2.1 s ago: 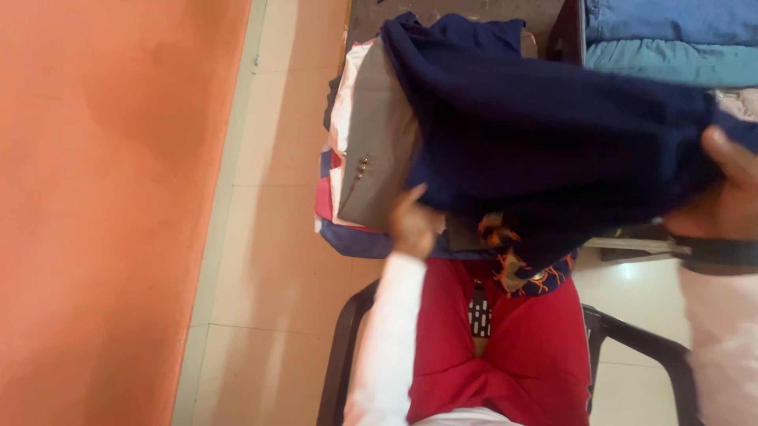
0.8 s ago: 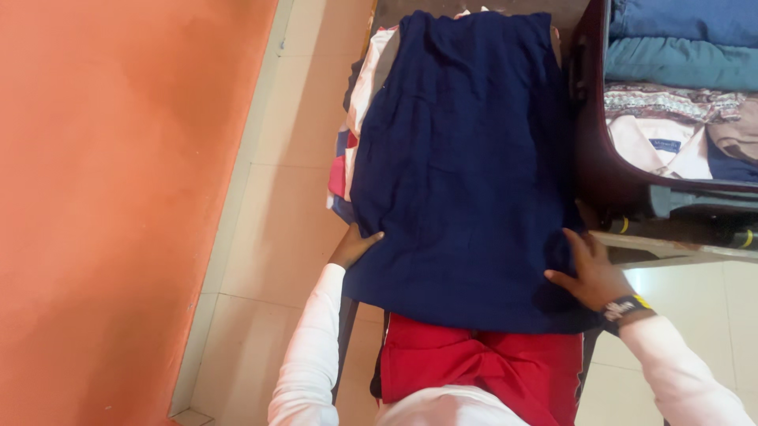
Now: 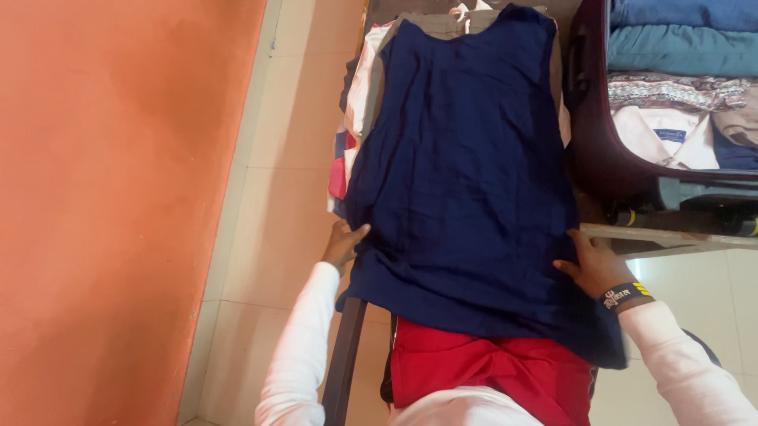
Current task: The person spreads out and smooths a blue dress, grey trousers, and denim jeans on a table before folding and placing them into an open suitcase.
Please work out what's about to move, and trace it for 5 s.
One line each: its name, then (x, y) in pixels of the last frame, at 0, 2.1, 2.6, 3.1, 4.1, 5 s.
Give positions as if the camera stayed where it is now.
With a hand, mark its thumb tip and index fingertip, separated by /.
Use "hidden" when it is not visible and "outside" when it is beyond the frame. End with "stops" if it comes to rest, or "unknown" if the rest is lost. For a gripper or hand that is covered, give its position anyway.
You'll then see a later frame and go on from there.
navy blue embroidered dress: (468, 178) (482, 306) (497, 256) (485, 176) (455, 136) (465, 148)
left hand: (366, 228)/(347, 223) (479, 244)/(488, 215) (338, 231)/(325, 212) (259, 61)/(247, 35) (405, 166)/(368, 158) (373, 189)/(366, 173)
right hand: (559, 260)/(571, 231) (551, 399)/(477, 279) (721, 269)/(723, 214) unknown

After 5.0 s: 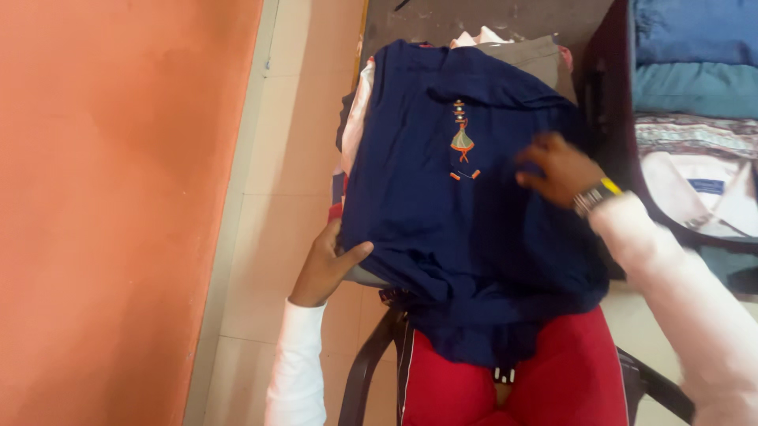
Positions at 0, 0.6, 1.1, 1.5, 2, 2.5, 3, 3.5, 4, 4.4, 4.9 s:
navy blue embroidered dress: (471, 195) (471, 204) (469, 204) (466, 208) (472, 207) (479, 220) (480, 222) (475, 246) (474, 279) (471, 279) (468, 268)
left hand: (369, 247)/(362, 224) (387, 165)/(360, 150) (376, 274)/(353, 259) (304, 225)/(322, 215) (401, 287)/(396, 274) (344, 271)/(361, 247) (375, 298)/(371, 276) (347, 330)/(358, 303) (310, 423)/(301, 361) outside/(343, 401) (258, 287)/(285, 273)
right hand: (521, 179)/(521, 160) (521, 87)/(545, 42) (533, 347)/(525, 307) (623, 309)/(625, 293) (562, 328)/(586, 334) (704, 312)/(653, 282) (640, 346)/(637, 346) (641, 365)/(656, 373) outside outside (703, 301)/(677, 298)

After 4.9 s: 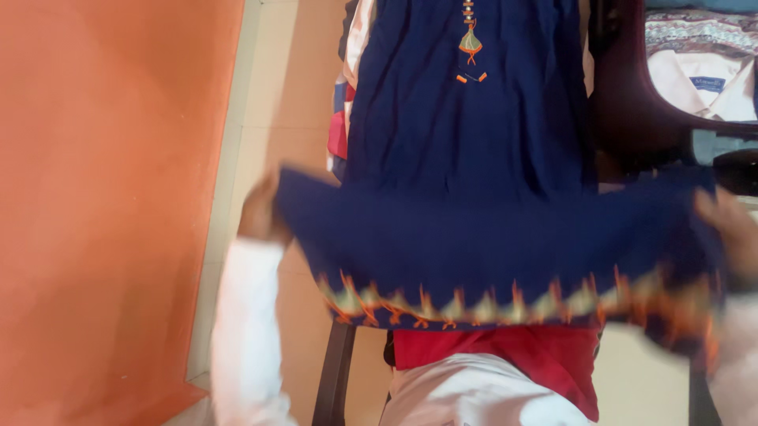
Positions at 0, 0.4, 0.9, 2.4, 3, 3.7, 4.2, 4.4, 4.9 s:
navy blue embroidered dress: (474, 172) (472, 102) (474, 96) (480, 89) (479, 98) (485, 89) (492, 75) stops
left hand: (276, 178)/(301, 171) (369, 138)/(351, 132) (370, 169)/(348, 142) (351, 184)/(345, 191) (350, 200)/(347, 196) (557, 203)/(552, 153) (562, 182)/(561, 144) stops
right hand: (693, 207)/(669, 210) (603, 155)/(596, 150) (570, 191)/(591, 161) (591, 204)/(610, 196) (601, 207)/(604, 201) (560, 235)/(559, 190) (687, 111)/(705, 66) outside outside

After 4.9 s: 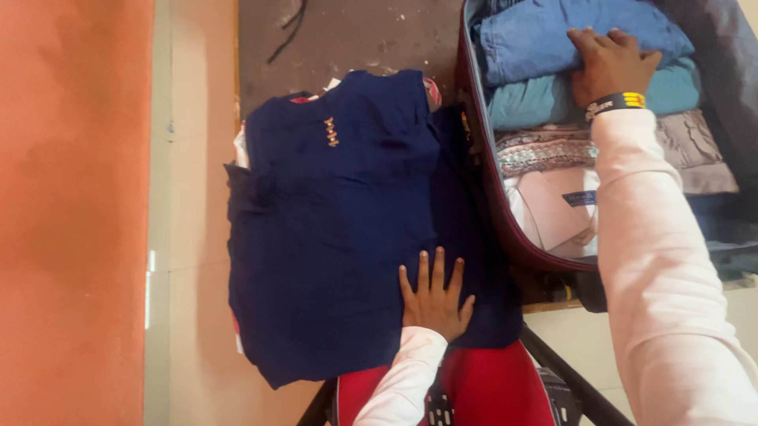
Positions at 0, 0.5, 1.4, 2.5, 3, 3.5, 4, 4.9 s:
blue denim jeans: (580, 38) (576, 51) (524, 92) (371, 229) (352, 224) (374, 236) (393, 242) (373, 244)
left hand: (470, 297)/(457, 258) (471, 298)/(457, 260) (455, 291)/(438, 256) (323, 238)/(315, 219) (362, 269)/(352, 259) (409, 288)/(416, 268) (411, 297)/(410, 296) (361, 267)/(345, 251)
right hand: (586, 71)/(578, 38) (584, 86)/(574, 50) (593, 123)/(618, 94) (426, 247)/(435, 230) (397, 196)/(402, 163) (361, 328)/(348, 260) (457, 200)/(459, 203) (381, 282)/(381, 250)

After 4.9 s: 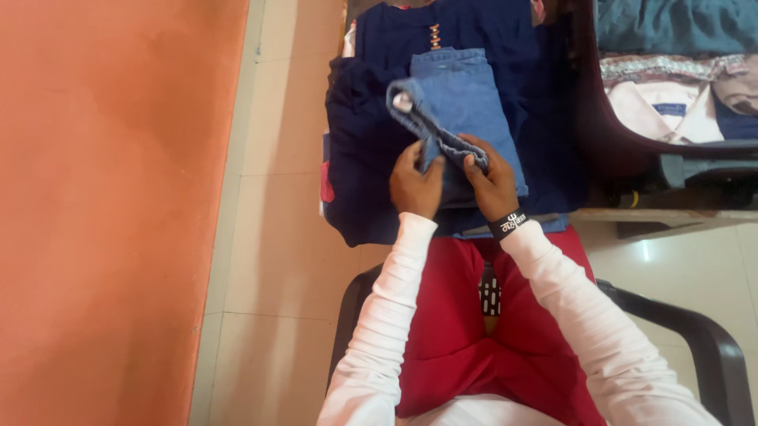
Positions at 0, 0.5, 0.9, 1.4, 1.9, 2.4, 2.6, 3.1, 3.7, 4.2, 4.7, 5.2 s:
blue denim jeans: (462, 124) (521, 122) (520, 117) (588, 136) (592, 135) (562, 136) (557, 139) (565, 130) (586, 146) (582, 139) (540, 138) (545, 142)
left hand: (437, 157)/(425, 143) (557, 158)/(551, 135) (493, 170)/(487, 148) (570, 197)/(557, 167) (553, 158)/(537, 138) (396, 168)/(388, 153) (435, 175)/(413, 147) (455, 164)/(444, 139) (374, 147)/(385, 140) (479, 180)/(477, 166) (300, 146)/(289, 151) (341, 178)/(322, 174)
right hand: (464, 157)/(465, 136) (638, 126)/(658, 119) (633, 132)/(647, 125) (729, 151)/outside (724, 155)/(748, 140) (733, 152)/outside (733, 154)/(751, 137) (738, 149)/outside (745, 145)/outside (753, 150)/outside unknown

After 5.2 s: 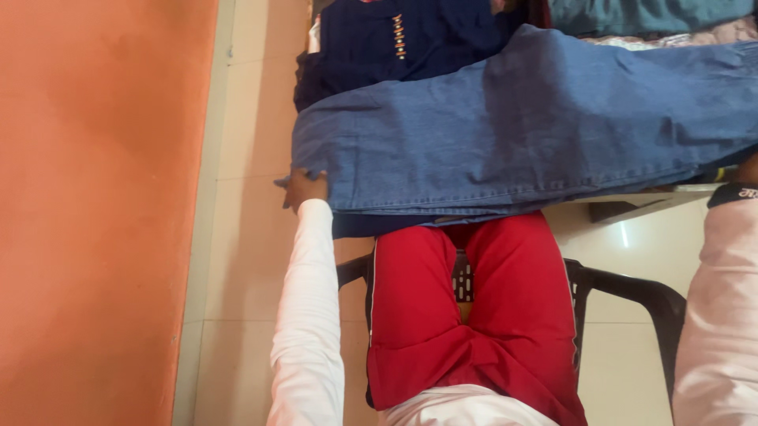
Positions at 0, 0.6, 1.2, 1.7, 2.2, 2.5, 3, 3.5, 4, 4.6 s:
blue denim jeans: (527, 130) (532, 139) (538, 144) (539, 128) (555, 131) (559, 128) (549, 127) (444, 95) (437, 129) (427, 128)
left hand: (326, 173)/(306, 170) (293, 168)/(296, 166) (337, 198)/(335, 193) (333, 71)/(310, 50) (497, 71)/(476, 50) (529, 47)/(514, 37) outside/(369, 18) outside (372, 228)/(350, 206) (393, 240)/(395, 232)
right hand: (730, 126)/(753, 111) (728, 123)/(752, 108) (715, 118)/(739, 103) (709, 85)/(737, 67) (681, 198)/(699, 193) (696, 186)/(691, 171) (690, 94)/(705, 70) (544, 109)/(555, 82) (510, 225)/(516, 203) (447, 277)/(423, 251)

